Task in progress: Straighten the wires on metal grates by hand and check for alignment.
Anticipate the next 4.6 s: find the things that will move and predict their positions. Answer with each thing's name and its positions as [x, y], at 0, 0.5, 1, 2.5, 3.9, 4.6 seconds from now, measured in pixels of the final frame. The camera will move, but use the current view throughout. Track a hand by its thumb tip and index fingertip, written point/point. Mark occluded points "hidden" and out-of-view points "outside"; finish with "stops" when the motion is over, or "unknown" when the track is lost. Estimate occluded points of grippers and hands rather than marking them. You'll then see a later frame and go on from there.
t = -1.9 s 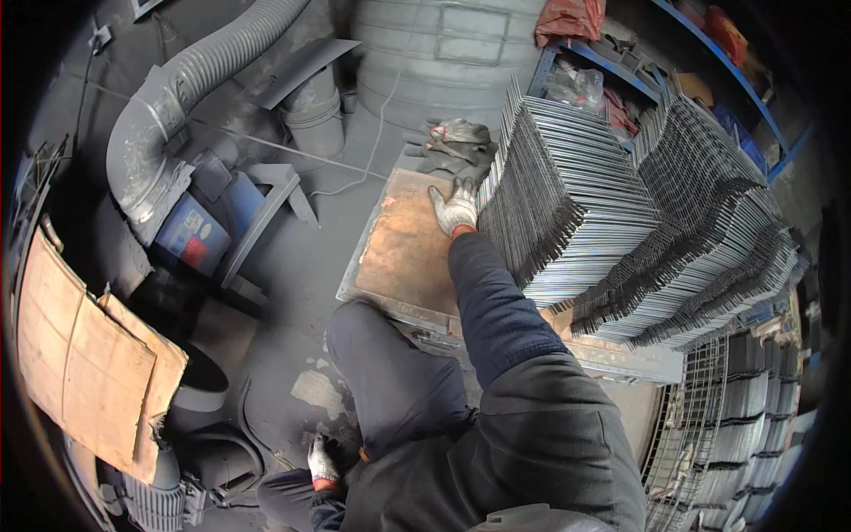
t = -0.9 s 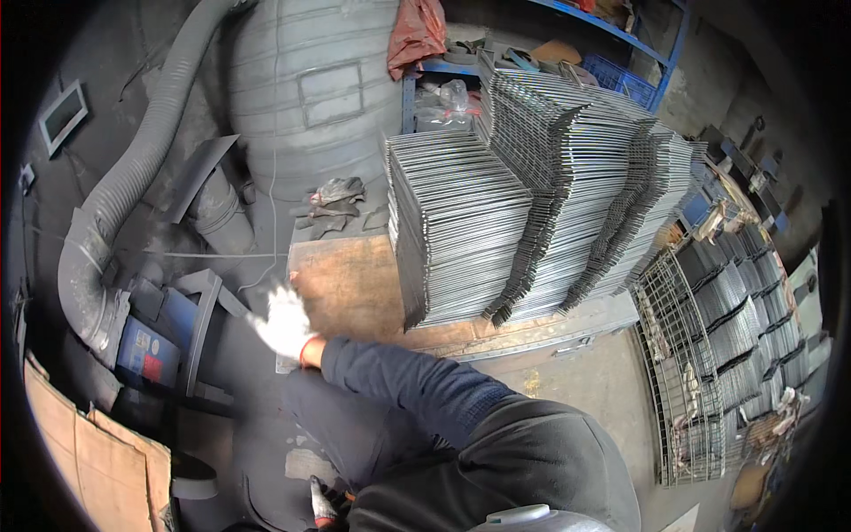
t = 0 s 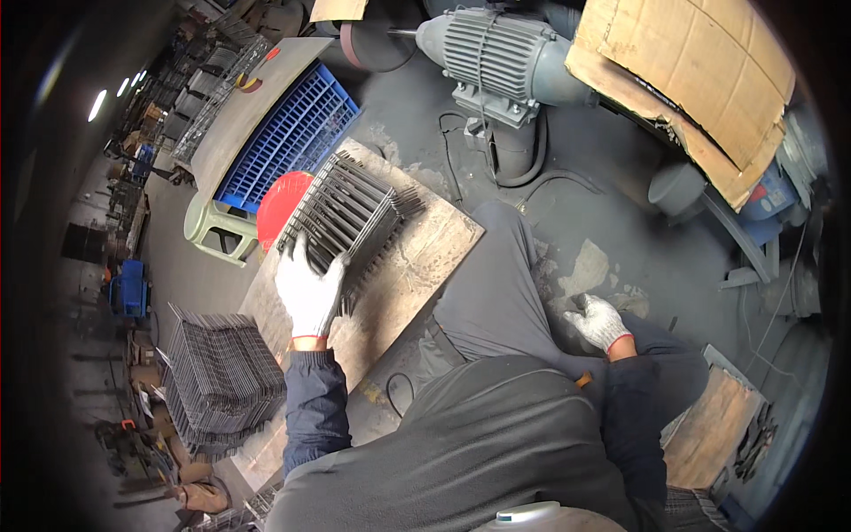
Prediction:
metal wire grate: [338, 213] [334, 220] [338, 229] [660, 268] [649, 252] [660, 259]
left hand: [340, 257]/[300, 234] [343, 260]/[339, 243] [300, 229]/[295, 219] [631, 245]/[628, 242] [616, 234]/[609, 232] [627, 240]/[621, 236]
right hand: [566, 314]/[577, 301] [574, 317]/[585, 303] [575, 309]/[586, 293] [689, 289]/[692, 280] [682, 272]/[684, 267] [689, 280]/[689, 273]

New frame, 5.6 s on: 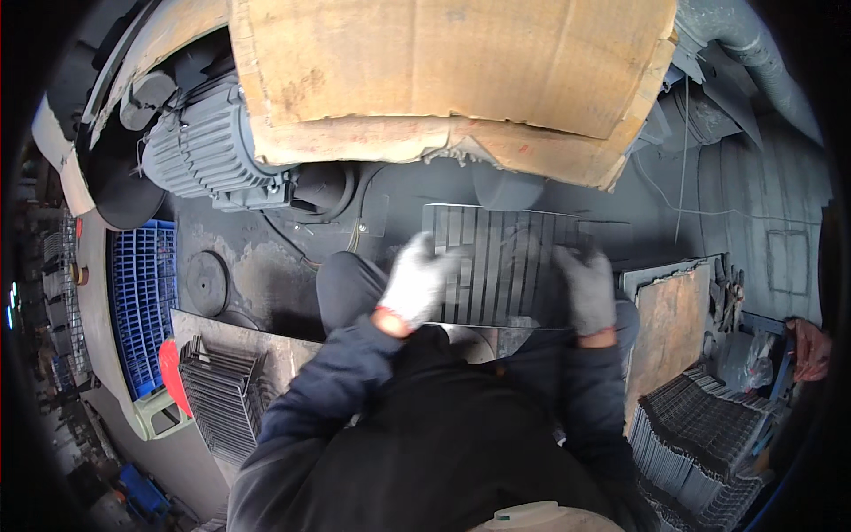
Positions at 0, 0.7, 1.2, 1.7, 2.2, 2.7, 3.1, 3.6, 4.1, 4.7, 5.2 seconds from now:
metal wire grate: [500, 267] [543, 276] [565, 287] [490, 286] [469, 265] [496, 260] [521, 273] [517, 267] [521, 266] [537, 272] [544, 276]
left hand: [461, 254]/[454, 246] [500, 242]/[502, 237] [529, 265]/[528, 251] [428, 294]/[421, 284] [428, 298]/[364, 270] [446, 264]/[435, 259] [488, 247]/[476, 238] [469, 249]/[459, 241] [473, 249]/[465, 243] [495, 249]/[487, 236] [510, 251]/[506, 240]
right hand: [558, 250]/[557, 233] [606, 261]/[600, 241] [631, 288]/[634, 264] [577, 325]/[627, 295] [525, 316]/[528, 301] [564, 300]/[601, 269] [576, 272]/[579, 259] [562, 263]/[563, 251] [565, 261]/[565, 251] [584, 260]/[583, 246] [606, 270]/[601, 262]

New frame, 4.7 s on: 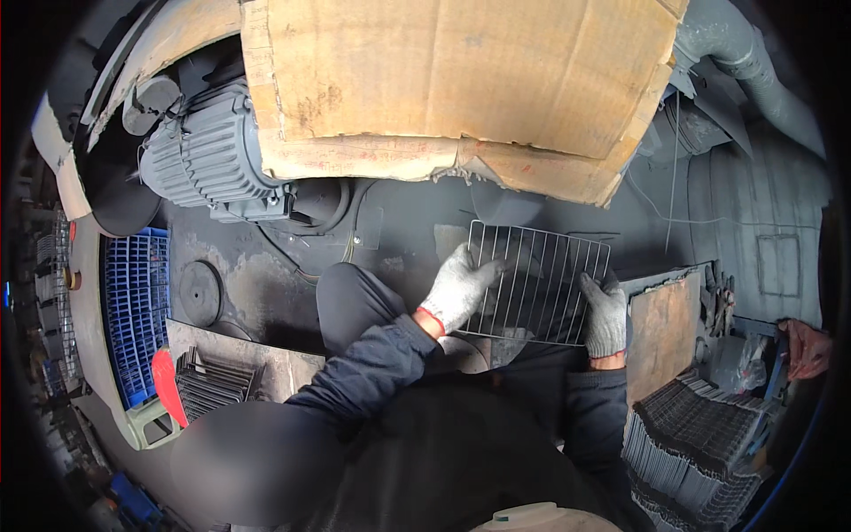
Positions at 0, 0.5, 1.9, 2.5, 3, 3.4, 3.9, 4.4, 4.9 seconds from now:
metal wire grate: [532, 285] [541, 290] [670, 345] [665, 333] stops
metal wire grate: [213, 382] [213, 382] [219, 410] [395, 333] [502, 276] [515, 280] [501, 279] [497, 278] [523, 283]
left hand: [492, 263]/[484, 249] [507, 264]/[504, 254] [162, 393]/[159, 387] [333, 320]/[285, 306] [455, 261]/[442, 254] [467, 263]/[455, 255] [459, 261]/[449, 256] [453, 254]/[441, 252] [480, 259]/[472, 254]
right hand: [579, 272]/[577, 259] [601, 282]/[595, 274] [664, 319]/[684, 311] [461, 299]/[453, 288] [553, 264]/[549, 256] [567, 268]/[563, 257] [557, 265]/[552, 257] [552, 262]/[544, 258] [579, 269]/[571, 258]

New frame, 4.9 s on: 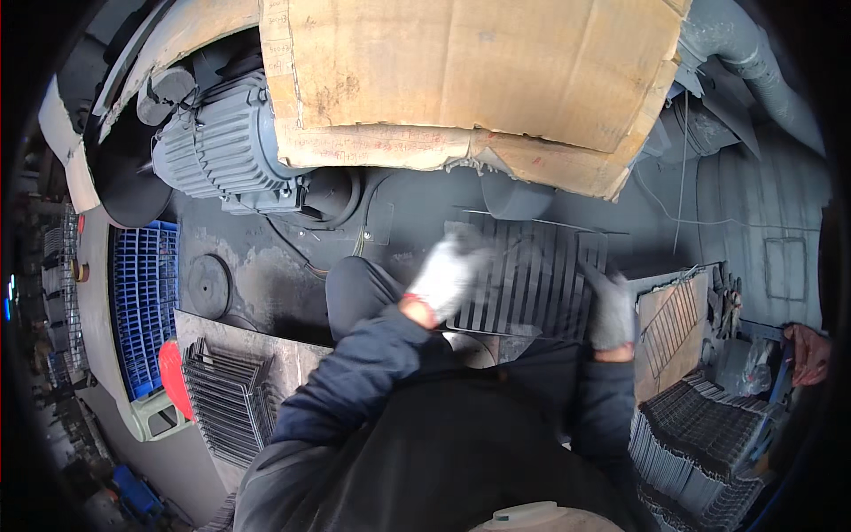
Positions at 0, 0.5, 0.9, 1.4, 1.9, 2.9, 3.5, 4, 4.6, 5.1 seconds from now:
metal wire grate: [529, 278] [418, 292] [448, 308] [487, 262] [524, 268] [482, 271] [502, 268] [660, 280] [671, 318] [676, 319]
metal wire grate: [223, 400] [223, 400] [223, 400] [223, 400] [223, 400] [223, 400] [223, 400] [223, 400] [205, 389] [239, 412]
left hand: [487, 253]/[479, 248] [366, 301]/[355, 286] [407, 328]/[400, 317] [425, 293]/[414, 276] [487, 248]/[475, 238] [452, 246]/[444, 239] [466, 245]/[455, 239] [186, 349]/[177, 333] [167, 387]/[159, 378] [148, 401]/[133, 377]
right hand: [585, 263]/[577, 253] [480, 293]/[477, 273] [505, 335]/[540, 305] [533, 324]/[551, 286] [575, 263]/[578, 255] [536, 261]/[534, 254] [564, 260]/[560, 270] [695, 353]/[702, 330] [656, 342]/[665, 329] [662, 338]/[675, 330]

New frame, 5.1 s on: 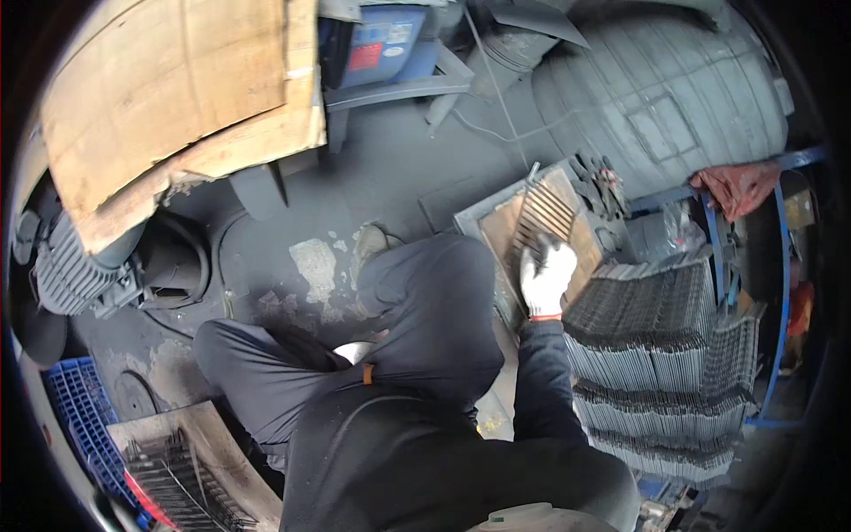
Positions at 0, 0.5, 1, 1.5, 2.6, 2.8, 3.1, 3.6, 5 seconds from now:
metal wire grate: [179, 489] [266, 323] [293, 275] [284, 282] [302, 275] [278, 282] [314, 263] [210, 346] [314, 263]
left hand: [106, 497]/[91, 483] [191, 320]/[134, 306] [243, 277]/[243, 277] [239, 285]/[239, 281] [247, 273]/[253, 265] [231, 280]/[241, 274] [265, 258]/[277, 254] [184, 378]/[169, 373] [275, 260]/[268, 253]
right hand: [528, 248]/[538, 233] [296, 291]/[293, 291] [331, 235]/[327, 231] [317, 243]/[316, 235] [364, 243]/[355, 231] [339, 250]/[330, 246] [380, 228]/[365, 218] [268, 320]/[262, 281] [364, 235]/[361, 227]

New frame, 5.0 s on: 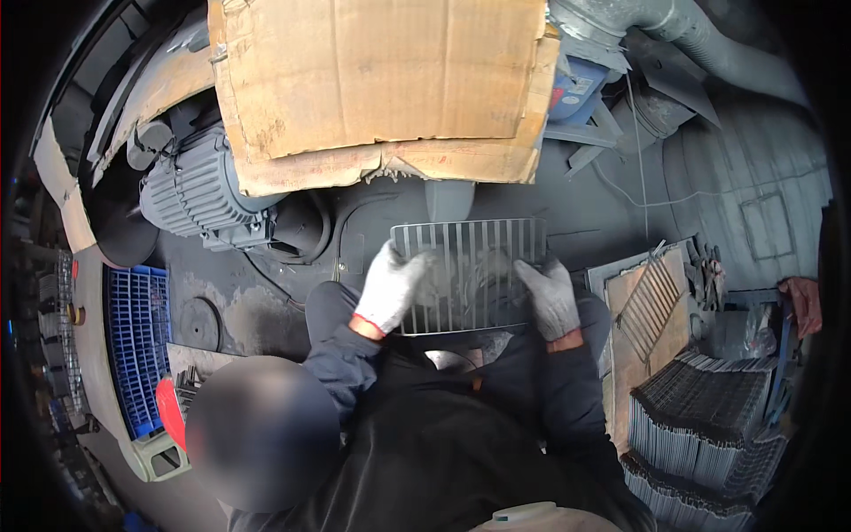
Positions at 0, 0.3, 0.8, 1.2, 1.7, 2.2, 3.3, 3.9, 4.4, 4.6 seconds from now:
metal wire grate: [467, 277] [483, 276] [483, 278] [449, 274] [372, 294] [396, 317] [656, 298] [651, 308] stops
metal wire grate: [217, 429] [217, 429] [217, 429] [217, 429] [217, 429] [217, 429] [208, 409] [217, 422] [417, 297] [477, 278]
left hand: [427, 261]/[419, 252] [434, 257]/[424, 247] [441, 258]/[432, 247] [412, 250]/[410, 251] [321, 281]/[322, 275] [339, 327]/[328, 313] [171, 406]/[171, 402] [161, 405]/[151, 392] [363, 297]/[339, 273] [426, 274]/[420, 271]
right hand: [516, 265]/[513, 256] [523, 265]/[521, 251] [521, 264]/[520, 251] [508, 263]/[501, 257] [422, 272]/[417, 268] [458, 318]/[455, 301] [656, 330]/[661, 310] [604, 316]/[628, 296] [469, 286]/[463, 278] [522, 265]/[518, 260]

